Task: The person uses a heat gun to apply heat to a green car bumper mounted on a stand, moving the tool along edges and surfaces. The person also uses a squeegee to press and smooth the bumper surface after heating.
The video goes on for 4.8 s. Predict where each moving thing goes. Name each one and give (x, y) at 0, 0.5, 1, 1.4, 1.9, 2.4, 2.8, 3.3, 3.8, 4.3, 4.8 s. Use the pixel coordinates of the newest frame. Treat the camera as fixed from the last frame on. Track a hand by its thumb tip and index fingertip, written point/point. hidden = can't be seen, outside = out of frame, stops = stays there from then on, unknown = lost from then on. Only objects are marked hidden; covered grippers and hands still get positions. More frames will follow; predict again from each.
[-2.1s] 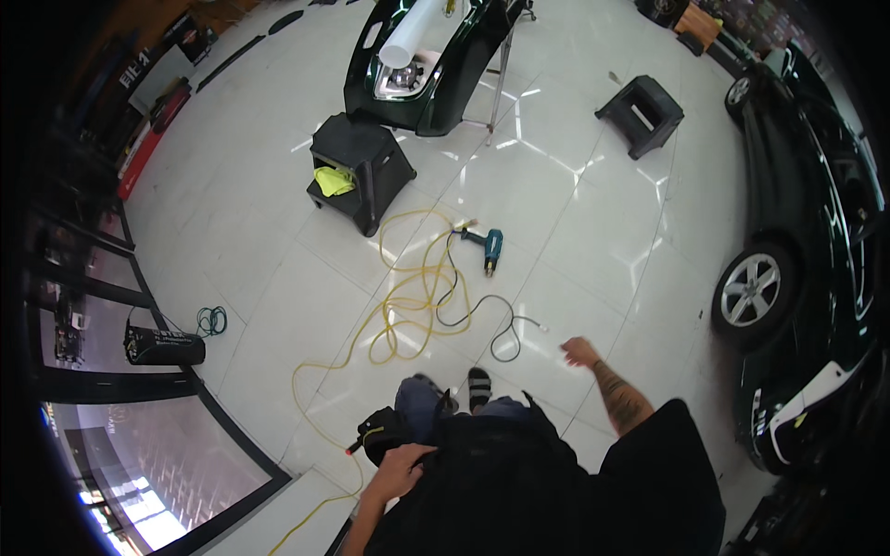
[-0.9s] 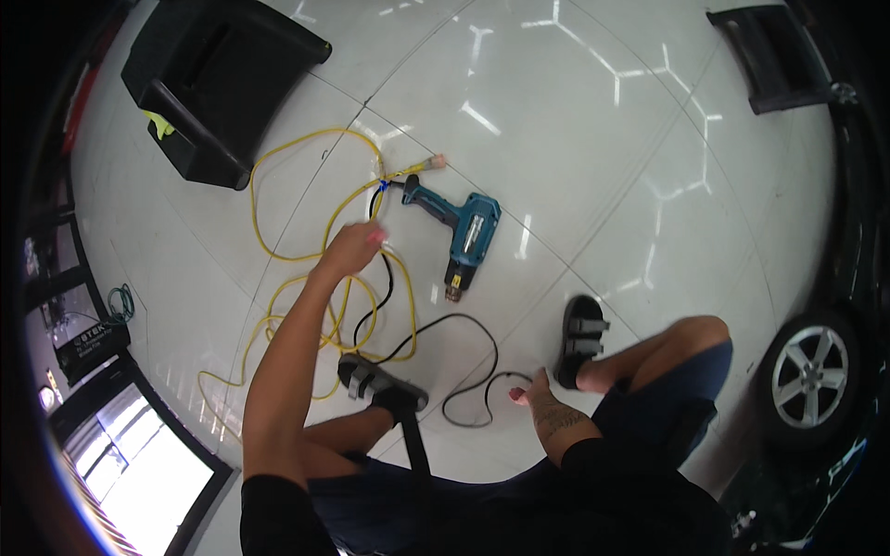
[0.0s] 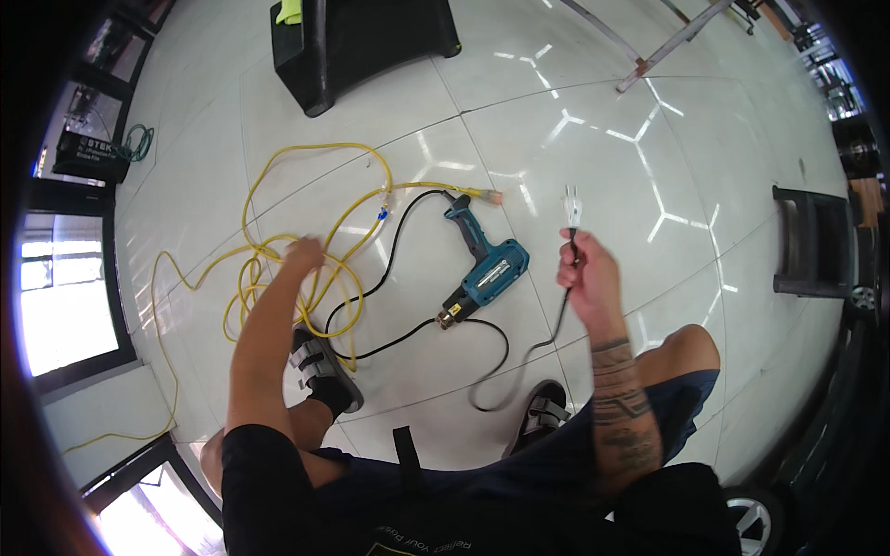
teal Makita heat gun: (489, 271) (489, 271) (489, 271) (489, 271) (496, 265) (571, 233) (737, 189) (758, 148) (692, 86) outside (708, 21)
yellow extension cord: (295, 261) (291, 262) (270, 260) (264, 262) (266, 262) (267, 235) stops
left hand: (306, 270)/(303, 263) (468, 196)/(462, 180) (463, 243)/(455, 218) (410, 250)/(392, 230) (364, 255)/(347, 230) (370, 299)/(360, 239) (683, 260)/(643, 250) (560, 104)/(551, 127) (478, 35)/(510, 49) (490, 40)/(518, 49) (490, 22)/(507, 34)
right hand: (572, 230)/(556, 227) (604, 246)/(603, 252) (514, 231)/(524, 240) (458, 268)/(461, 251) (481, 303)/(455, 281) (577, 171)/(506, 185) (710, 248)/(657, 205) (759, 196)/(722, 165) (725, 154)/(653, 127) (736, 8)/(643, 28) (760, 76)/(667, 64)

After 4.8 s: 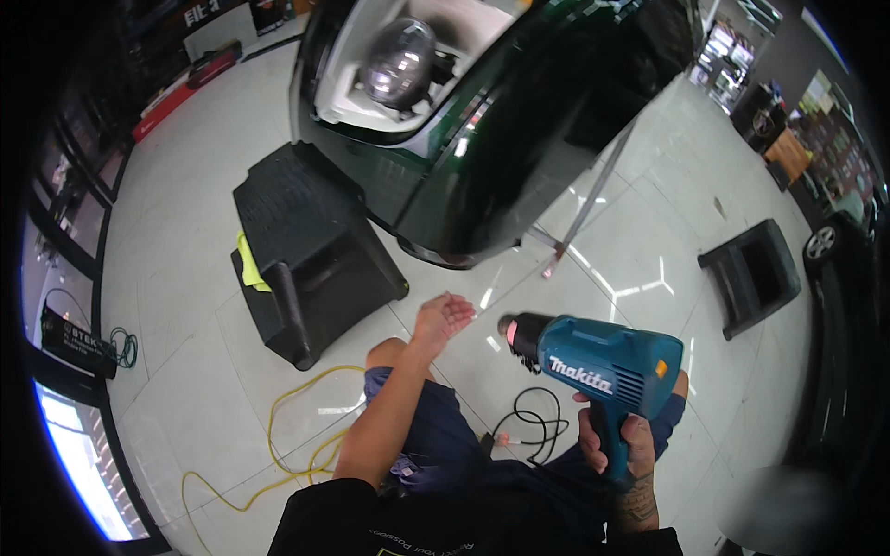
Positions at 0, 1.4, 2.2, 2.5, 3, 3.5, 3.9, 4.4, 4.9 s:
teal Makita heat gun: (606, 368) (622, 345) (648, 303) (655, 295) (662, 292) (645, 294) (605, 307) (607, 307) (553, 348)
left hand: (445, 294)/(461, 301) (490, 206)/(527, 166) (467, 248)/(488, 236) (466, 241)/(481, 229) (470, 221)/(491, 220) (505, 198)/(534, 188) (486, 223)/(532, 178) (502, 210)/(536, 183) (387, 256)/(359, 233)
right hand: (629, 420)/(579, 401) (644, 390)/(592, 355) (650, 355)/(615, 316) (651, 335)/(627, 306) (658, 329)/(636, 297) (650, 328)/(616, 304) (607, 342)/(569, 318) (609, 347)/(565, 321) (581, 387)/(553, 383)

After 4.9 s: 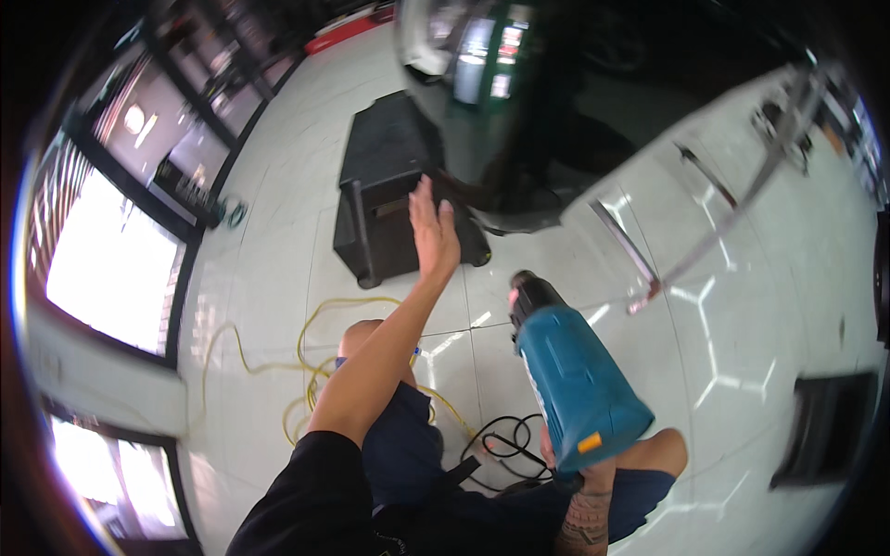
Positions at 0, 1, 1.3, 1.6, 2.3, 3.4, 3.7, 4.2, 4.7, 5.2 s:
teal Makita heat gun: (573, 378) (495, 324) (435, 337) (418, 346) (466, 378) (406, 401) (389, 373) (459, 409) (724, 463) (645, 375)
black two-step plastic stool: (396, 188) (370, 160) (366, 139) (362, 136) stops
left hand: (453, 206)/(431, 175) (364, 157)/(356, 130) (347, 145)/(344, 120) (334, 141)/(334, 118) (387, 185)/(395, 175) (470, 214)/(493, 219) (473, 203)/(499, 209) (458, 259)/(455, 258) (284, 347)/(280, 350) (356, 325)/(361, 323)
right hand: (572, 438)/(554, 416) (463, 365)/(483, 360) (401, 370)/(428, 360) (386, 369)/(418, 369) (446, 421)/(470, 395) (381, 441)/(413, 406) (361, 423)/(393, 379) (414, 461)/(468, 436) (633, 528)/(671, 444) (618, 393)/(607, 377)

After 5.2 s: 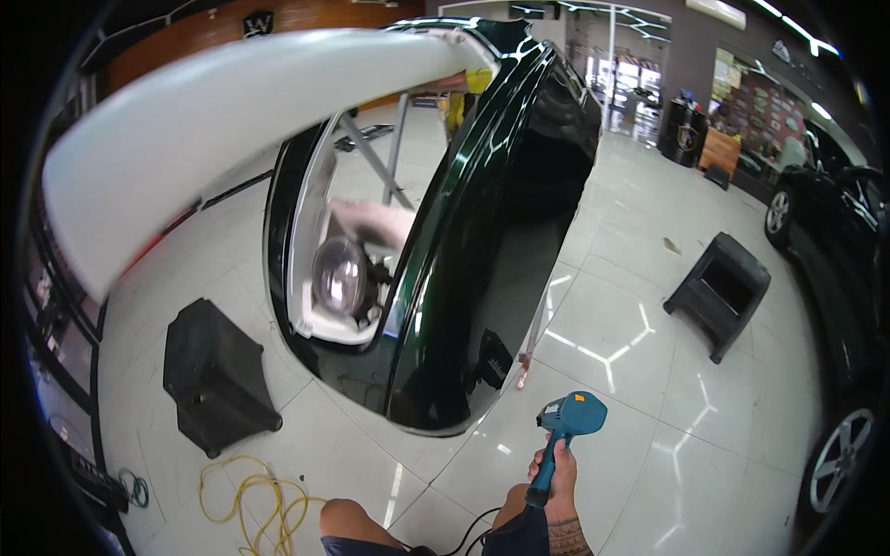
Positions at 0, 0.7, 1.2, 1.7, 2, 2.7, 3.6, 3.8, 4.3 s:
teal Makita heat gun: (570, 418) (734, 210) (669, 2) outside outside (718, 138) (702, 143) (699, 139) (700, 135)
small black squeegee: hidden hidden hidden (532, 207) (517, 101) (531, 57) (540, 62) (539, 67) (544, 71)
left hand: (380, 539)/(380, 536) outside unknown
right hand: (567, 439)/(550, 438) (753, 224)/(726, 255) outside/(686, 18) outside outside (737, 131)/(735, 159) (722, 135)/(721, 162) (720, 131)/(719, 158) (720, 127)/(719, 154)

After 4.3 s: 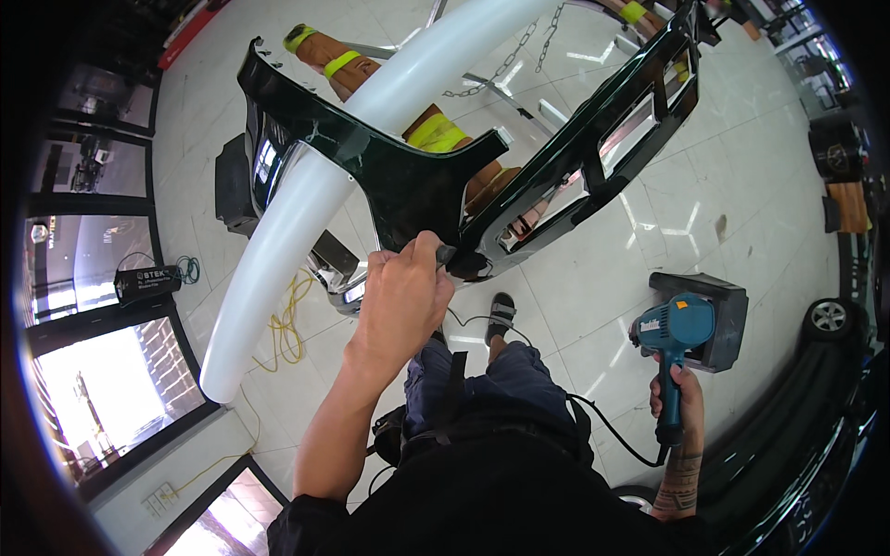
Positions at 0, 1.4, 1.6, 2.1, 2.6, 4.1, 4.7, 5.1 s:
teal Makita heat gun: (674, 328) (671, 324) (673, 323) (676, 323) (674, 308) (704, 311) (812, 253) hidden
small black squeegee: (445, 256) (450, 268) (453, 262) (430, 269) hidden (389, 465) hidden hidden
left hand: (436, 272)/(433, 257) (439, 289)/(443, 265) (439, 286)/(442, 262) (427, 284)/(428, 263) (468, 256)/(462, 235) (396, 457)/(403, 448) (412, 429)/(415, 423) (371, 389)/(379, 381)
right hand: (678, 363)/(658, 358) (675, 360)/(655, 355) (677, 361)/(657, 355) (678, 360)/(658, 354) (698, 336)/(671, 335) (711, 341)/(685, 335) (828, 329)/(784, 286) unknown

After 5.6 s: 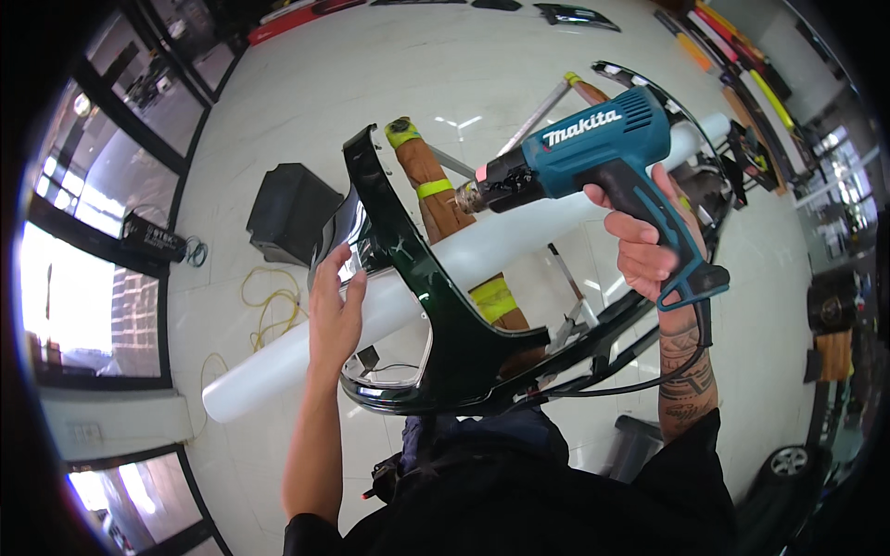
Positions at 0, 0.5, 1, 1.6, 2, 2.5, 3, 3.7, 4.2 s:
teal Makita heat gun: (591, 150) (564, 153) (552, 161) (570, 141) (554, 148) (549, 147) (574, 147) (605, 216) (645, 229)
left hand: (356, 275)/(345, 250) (372, 249)/(354, 237) (383, 250)/(351, 237) (400, 259)/(359, 228) (361, 237)/(345, 230) (394, 234)/(350, 208) (385, 240)/(358, 217) (428, 378)/(425, 362) (427, 392)/(420, 379)
right hand: (659, 166)/(590, 188) (609, 164)/(566, 187) (596, 186)/(549, 195) (614, 171)/(566, 178) (594, 170)/(566, 187) (593, 172)/(549, 181) (628, 167)/(588, 194) (649, 212)/(625, 256) (692, 221)/(665, 274)

